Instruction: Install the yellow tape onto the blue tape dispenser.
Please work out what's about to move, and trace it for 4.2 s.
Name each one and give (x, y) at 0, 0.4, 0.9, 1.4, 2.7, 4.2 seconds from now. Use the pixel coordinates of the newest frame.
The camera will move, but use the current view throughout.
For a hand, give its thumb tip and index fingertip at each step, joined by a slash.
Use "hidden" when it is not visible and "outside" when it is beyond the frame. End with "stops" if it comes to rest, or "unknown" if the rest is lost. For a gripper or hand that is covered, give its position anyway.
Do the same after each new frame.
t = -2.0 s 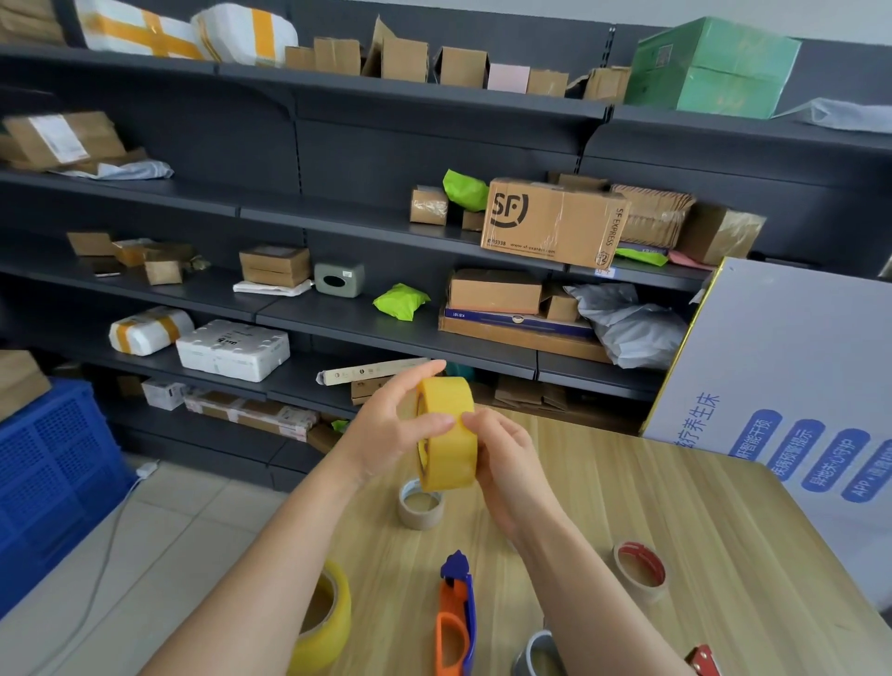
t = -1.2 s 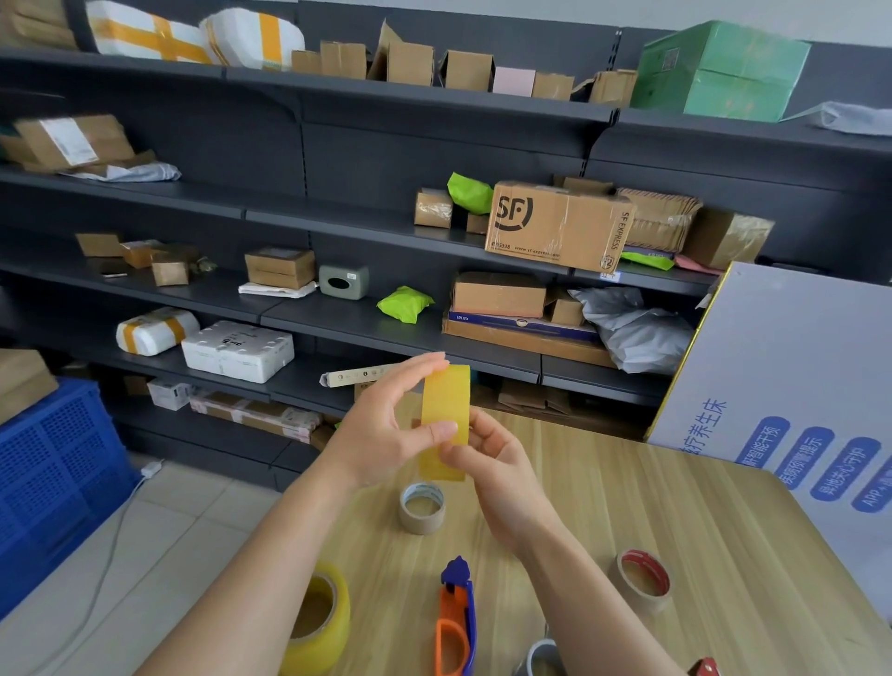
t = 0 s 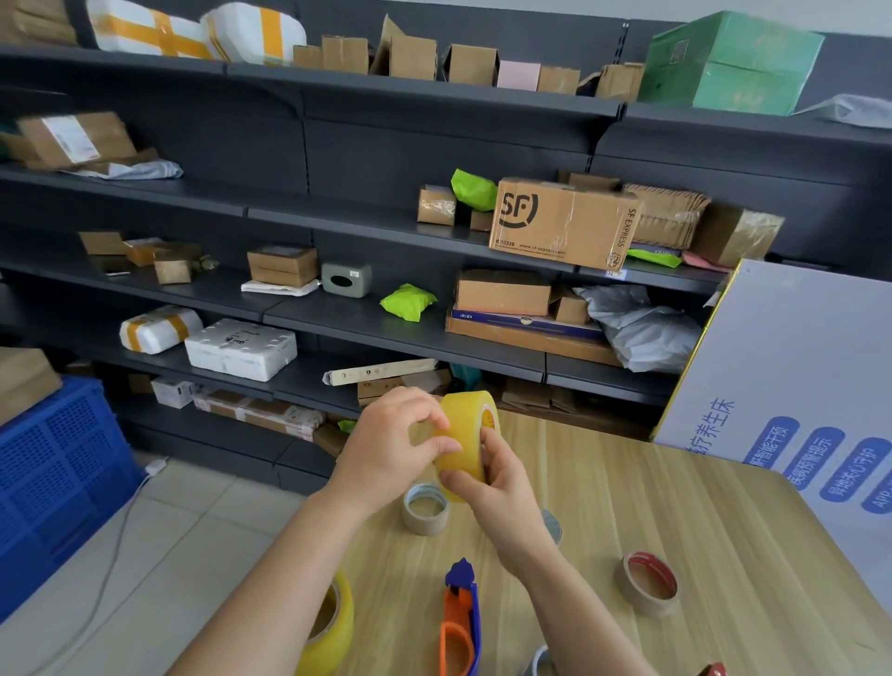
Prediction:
yellow tape roll: (466, 443) (455, 458) (453, 456) (447, 455) (462, 455) (462, 437)
left hand: (463, 441)/(452, 425) (435, 408)/(452, 392) (440, 400)/(451, 387) (433, 388)/(437, 412) (440, 398)/(454, 384) (502, 464)/(480, 371)
right hand: (440, 470)/(447, 451) (469, 429)/(466, 434) (487, 422)/(461, 430) (471, 446)/(445, 442) (480, 439)/(466, 446) (474, 427)/(448, 420)

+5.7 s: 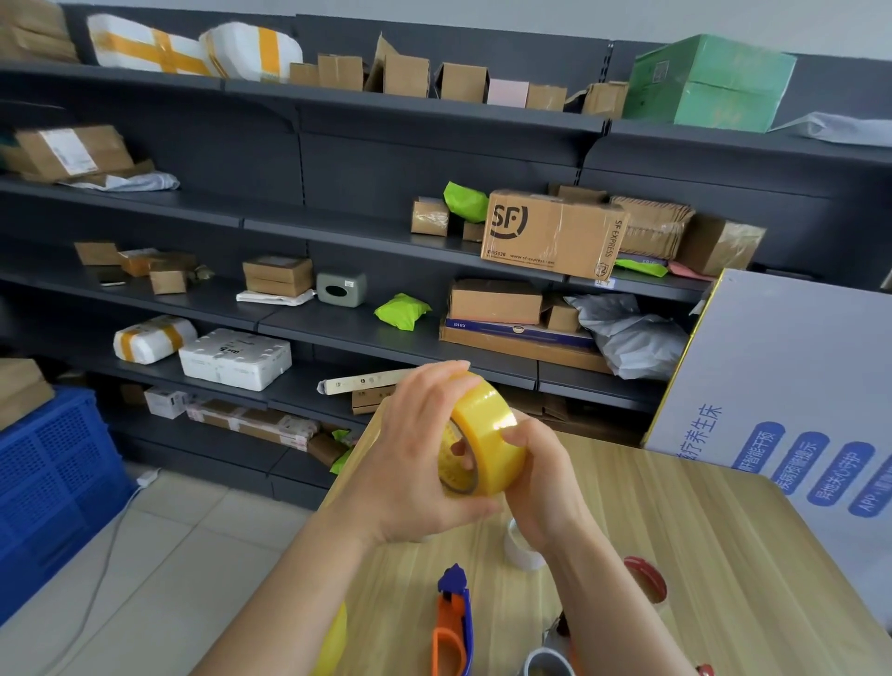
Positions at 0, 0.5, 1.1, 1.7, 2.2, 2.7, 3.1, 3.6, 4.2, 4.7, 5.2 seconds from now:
yellow tape roll: (474, 436) (470, 436) (473, 436) (481, 456) (490, 463) (486, 471) (478, 479) (458, 521) (469, 569) (476, 557) (476, 545)
left hand: (512, 503)/(480, 373) (502, 502)/(484, 383) (505, 486)/(478, 379) (506, 495)/(485, 389) (517, 496)/(497, 383) (519, 497)/(500, 397) (511, 498)/(489, 405) (472, 437)/(489, 448) (476, 468)/(470, 484) (476, 450)/(482, 467) (477, 448)/(480, 461)
right hand: (495, 440)/(459, 426) (485, 429)/(468, 420) (491, 436)/(463, 433) (495, 445)/(465, 441) (509, 435)/(473, 445) (502, 427)/(478, 434) (503, 425)/(467, 444) (482, 458)/(462, 492) (481, 489)/(478, 530) (486, 483)/(497, 511) (488, 473)/(502, 503)

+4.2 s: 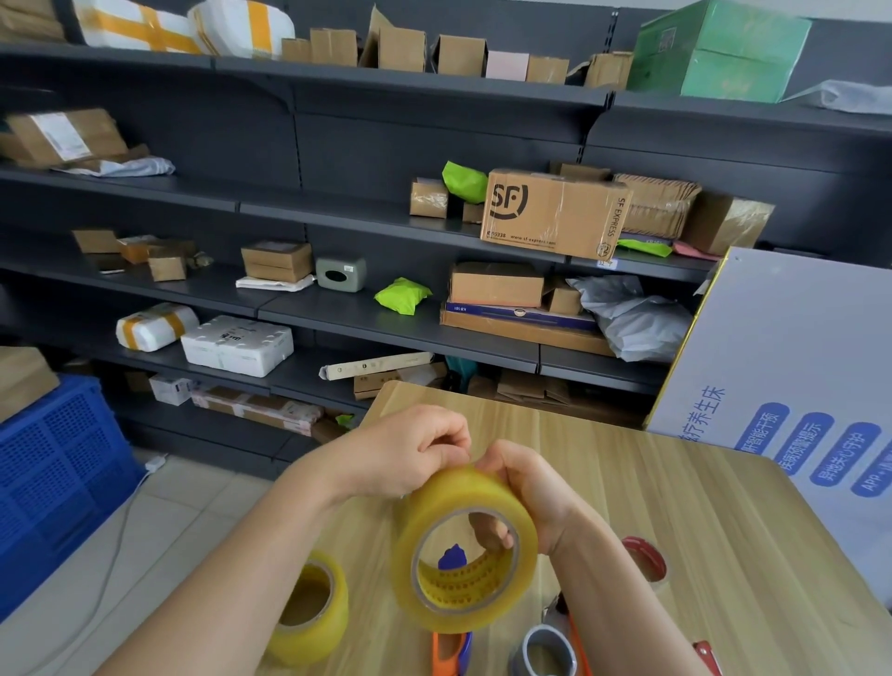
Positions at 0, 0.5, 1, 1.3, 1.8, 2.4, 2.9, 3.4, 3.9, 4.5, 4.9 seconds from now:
yellow tape roll: (463, 549) (470, 537) (469, 526) (467, 507) (464, 476) (466, 537) (454, 542) (444, 538) (418, 607) (434, 620) (421, 614)
blue tape dispenser with orange hub: (450, 623) (450, 623) (450, 623) (450, 623) (450, 623) (450, 623) (450, 623) (450, 623) (450, 623) (459, 598) (458, 600)
left hand: (470, 449)/(464, 465) (470, 431)/(476, 448) (471, 429)/(473, 442) (451, 410)/(449, 425) (437, 430)/(436, 399) (414, 504)/(407, 505) (413, 517)/(406, 519) (433, 535)/(437, 548) (411, 593)/(411, 597) (425, 599)/(428, 605) (417, 593)/(420, 598)
right hand: (475, 470)/(473, 511) (480, 464)/(492, 492) (482, 454)/(497, 484) (474, 424)/(490, 470) (460, 448)/(458, 469) (452, 542)/(469, 535) (435, 543)/(453, 537) (420, 552)/(434, 547) (475, 601)/(481, 593) (490, 614)/(476, 607) (469, 641)/(465, 612)

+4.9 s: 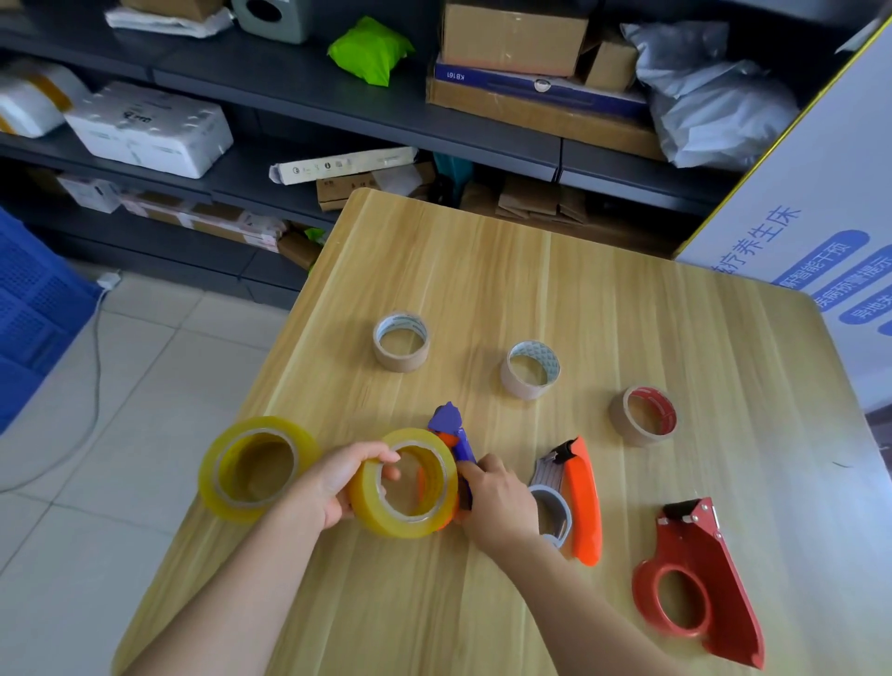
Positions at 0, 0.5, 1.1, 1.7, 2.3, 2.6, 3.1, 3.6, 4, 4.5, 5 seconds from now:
yellow tape roll: (404, 482) (415, 488) (412, 476) (424, 471) (412, 480) (417, 482) (429, 449) (457, 443) (460, 433) (470, 416) (463, 422)
blue tape dispenser with orange hub: (446, 464) (440, 463) (440, 456) (434, 456) (435, 455) (441, 459) (449, 420) (456, 403) (464, 383) (457, 375) (448, 381)
left hand: (398, 462)/(402, 465) (410, 468)/(403, 467) (418, 444)/(403, 444) (430, 437)/(419, 426) (397, 435)/(395, 435) (387, 446)/(396, 438) (436, 430)/(441, 432) (459, 385)/(428, 353) (454, 328)/(456, 348) (444, 281)/(432, 309) (438, 300)/(433, 307)
right hand: (457, 498)/(454, 468) (465, 498)/(448, 482) (456, 471)/(455, 480) (477, 472)/(462, 444) (398, 507)/(419, 511) (400, 515)/(414, 474) (420, 492)/(428, 450) (430, 434)/(444, 416) (422, 426)/(443, 398) (437, 414)/(436, 401) (432, 418)/(430, 400)

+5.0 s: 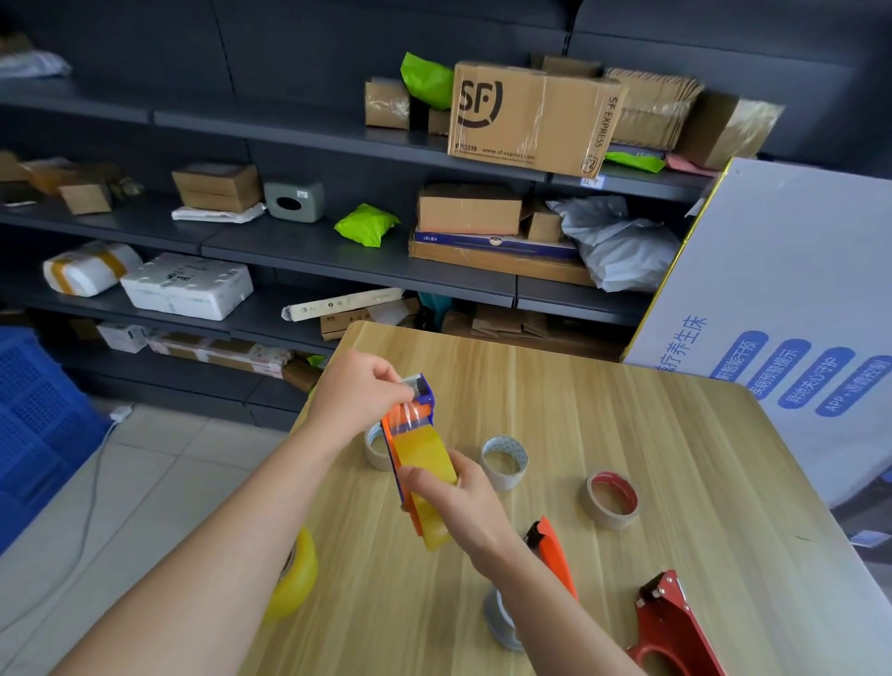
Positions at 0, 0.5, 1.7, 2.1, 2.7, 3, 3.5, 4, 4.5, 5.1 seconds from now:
yellow tape roll: (428, 484) (424, 489) (406, 482) (405, 472) (407, 462) (410, 453) (423, 438) (451, 408) (443, 433) (441, 442)
blue tape dispenser with orange hub: (413, 447) (410, 448) (398, 440) (398, 433) (403, 425) (405, 417) (425, 400) (442, 367) (431, 386) (413, 391)
left hand: (408, 395)/(403, 399) (416, 380)/(402, 384) (394, 335)/(398, 332) (407, 320)/(396, 332) (408, 293)/(401, 303) (405, 276)/(399, 287) (426, 233)/(427, 254) (428, 174)/(435, 196) (408, 156)/(401, 175) (409, 287)/(388, 300)
right hand: (401, 474)/(403, 468) (389, 482)/(399, 484) (373, 481)/(379, 478) (373, 464)/(379, 463) (377, 482)/(385, 462) (382, 477)/(387, 459) (395, 481)/(403, 438) (427, 410)/(426, 423) (413, 435)/(427, 444) (412, 435)/(419, 462)

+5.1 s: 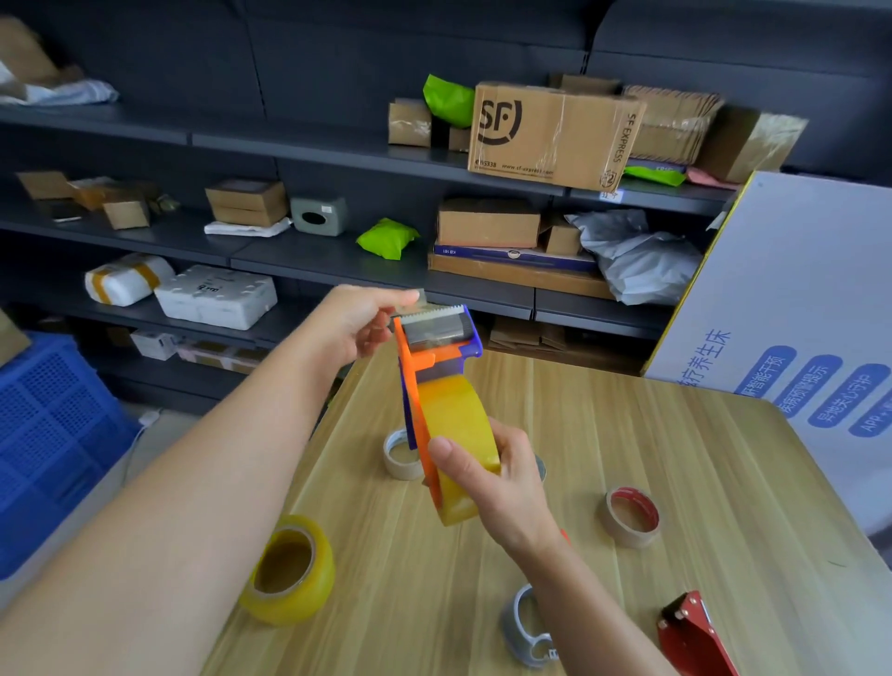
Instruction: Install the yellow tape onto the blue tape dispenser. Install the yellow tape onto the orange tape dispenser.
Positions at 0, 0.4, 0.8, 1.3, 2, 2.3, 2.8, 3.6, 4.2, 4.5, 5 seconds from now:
yellow tape roll: (460, 447) (465, 428) (471, 423) (466, 428) (482, 429) (478, 467) (448, 592) outside outside outside outside
blue tape dispenser with orange hub: (433, 397) (444, 381) (453, 379) (446, 388) (462, 388) (459, 432) (432, 569) outside outside outside outside
left hand: (430, 298)/(410, 310) (442, 363)/(456, 364) (441, 360)/(460, 370) (435, 379)/(464, 391) (435, 382)/(467, 395) (438, 443)/(460, 452) (424, 610)/(437, 608) outside outside outside outside
right hand: (433, 440)/(438, 467) (461, 411)/(452, 430) (473, 380)/(465, 385) (460, 379)/(459, 390) (481, 370)/(477, 390) (494, 417)/(471, 439) (444, 544)/(436, 556) outside outside outside outside

